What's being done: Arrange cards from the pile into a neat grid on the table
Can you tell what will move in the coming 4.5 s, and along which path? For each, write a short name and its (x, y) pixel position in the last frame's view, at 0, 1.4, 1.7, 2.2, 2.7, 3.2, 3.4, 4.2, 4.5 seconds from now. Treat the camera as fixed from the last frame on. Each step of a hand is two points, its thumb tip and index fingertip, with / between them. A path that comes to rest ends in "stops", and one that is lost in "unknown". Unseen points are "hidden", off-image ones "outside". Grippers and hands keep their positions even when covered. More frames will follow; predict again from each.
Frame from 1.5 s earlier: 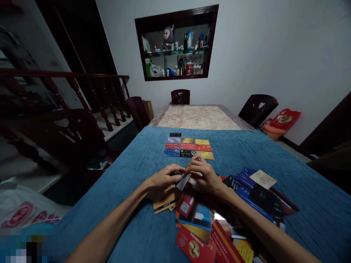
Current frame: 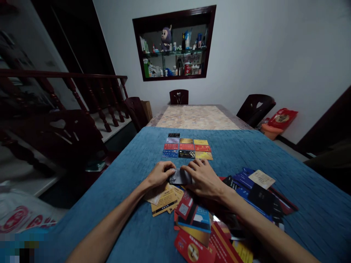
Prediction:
silver-gray card: (180, 177) (189, 166) (199, 152) (202, 138) (197, 134) (189, 133) stops
left hand: (175, 171)/(176, 173) (184, 174)/(187, 163) (193, 159)/(195, 151) (198, 142)/(197, 138) (194, 137)/(193, 135) (185, 136)/(187, 133) (184, 136)/(187, 134) stops
right hand: (187, 185)/(182, 171) (197, 173)/(192, 162) (206, 159)/(200, 149) (208, 141)/(203, 136) (202, 137)/(198, 134) (193, 137)/(190, 134) stops

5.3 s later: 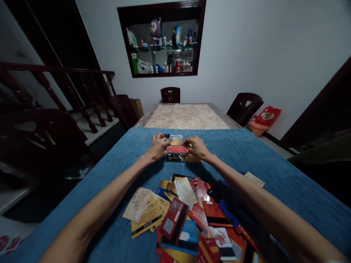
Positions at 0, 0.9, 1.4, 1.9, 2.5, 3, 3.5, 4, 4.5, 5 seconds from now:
dark red card: (174, 221) (174, 221) (176, 212) (180, 210) (181, 211) (178, 200) (184, 190) (183, 186) stops
left hand: (166, 148)/(171, 147) (168, 187)/(174, 192) (170, 188)/(176, 194) (177, 201)/(180, 205) (180, 207)/(181, 208) (181, 225)/(185, 208) (173, 200)/(181, 203) (169, 194)/(178, 190) (170, 191)/(178, 185) (168, 190)/(177, 184)
right hand: (186, 145)/(184, 147) (183, 214)/(172, 211) (190, 218)/(177, 213) (189, 219)/(181, 210) (186, 215)/(178, 208) (186, 202)/(184, 202) (195, 191)/(188, 190) (197, 188)/(188, 184) (195, 187)/(188, 183) (192, 192)/(186, 181)

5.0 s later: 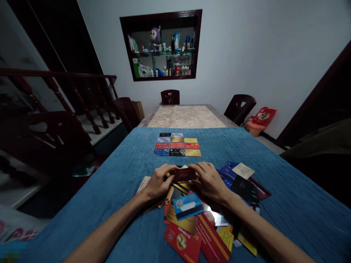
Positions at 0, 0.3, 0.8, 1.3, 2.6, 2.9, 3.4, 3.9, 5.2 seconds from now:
dark red card: (184, 175) (185, 172) (189, 164) (192, 150) (191, 133) (191, 133) (191, 134) (192, 134) (195, 133)
left hand: (172, 176)/(179, 170) (172, 175)/(179, 167) (178, 171)/(184, 159) (186, 158)/(190, 147) (187, 136)/(189, 134) (186, 136)/(189, 135) (186, 136)/(188, 137) (187, 135)/(190, 134) (243, 197)/(243, 189)
right hand: (192, 177)/(187, 168) (193, 175)/(188, 166) (198, 169)/(191, 158) (198, 156)/(193, 144) (194, 136)/(191, 134) (194, 136)/(192, 135) (194, 135)/(191, 136) (199, 134)/(195, 134) (237, 166)/(230, 167)

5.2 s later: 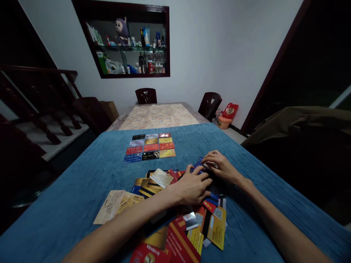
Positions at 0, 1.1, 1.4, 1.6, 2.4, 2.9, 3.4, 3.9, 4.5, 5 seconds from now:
black card: hidden (197, 184) (197, 183) (198, 181) (192, 173) (191, 171) (189, 169) (189, 167) (189, 154) (182, 137)
left hand: (211, 194)/(212, 185) (195, 200)/(197, 187) (195, 199)/(191, 192) (194, 195)/(190, 193) (181, 173)/(189, 169) (180, 172)/(189, 167) (178, 169)/(185, 164) (180, 169)/(186, 162) (183, 162)/(186, 151) (178, 144)/(179, 137)
right hand: (206, 163)/(200, 165) (205, 183)/(195, 177) (204, 184)/(193, 176) (204, 182)/(193, 178) (203, 170)/(196, 166) (201, 171)/(194, 165) (199, 174)/(193, 162) (200, 171)/(193, 160) (197, 160)/(190, 149) (189, 142)/(184, 135)

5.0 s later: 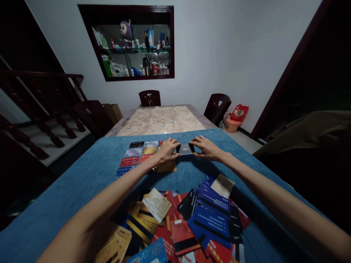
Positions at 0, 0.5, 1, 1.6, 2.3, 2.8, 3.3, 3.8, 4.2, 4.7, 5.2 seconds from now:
black card: (185, 148) (182, 142) stops
dark blue card: (214, 200) (214, 200) (214, 200) (214, 200) (214, 200) (214, 200) (209, 204) (210, 207) (210, 206) (206, 194) (205, 191)
left hand: (179, 155)/(181, 147) (178, 146)/(178, 142) (176, 145)/(177, 143) unknown
right hand: (193, 154)/(187, 145) (187, 145)/(184, 140) (186, 144)/(182, 141) (186, 144)/(184, 141) (195, 152)/(191, 151) (210, 177)/(204, 176) (217, 211)/(209, 201) (217, 223)/(208, 206) (219, 214)/(215, 214) (220, 201)/(213, 199) (217, 197)/(211, 195)

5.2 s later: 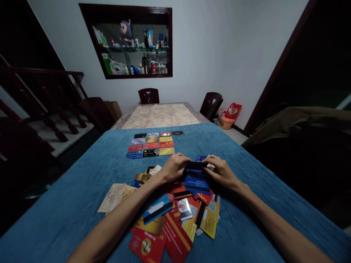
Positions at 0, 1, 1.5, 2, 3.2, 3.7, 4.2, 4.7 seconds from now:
dark blue card: (196, 165) (181, 164) (165, 160) (147, 155) (133, 157) stops
left hand: (186, 164)/(193, 164) (172, 161)/(178, 159) (155, 160)/(161, 155) (140, 162)/(144, 149) (127, 162)/(130, 157) stops
right hand: (204, 166)/(200, 165) (187, 168)/(186, 157) (169, 164)/(168, 153) (155, 160)/(152, 149) (138, 161)/(139, 155) (138, 161)/(140, 156) (138, 161)/(140, 157) (139, 159)/(140, 154)

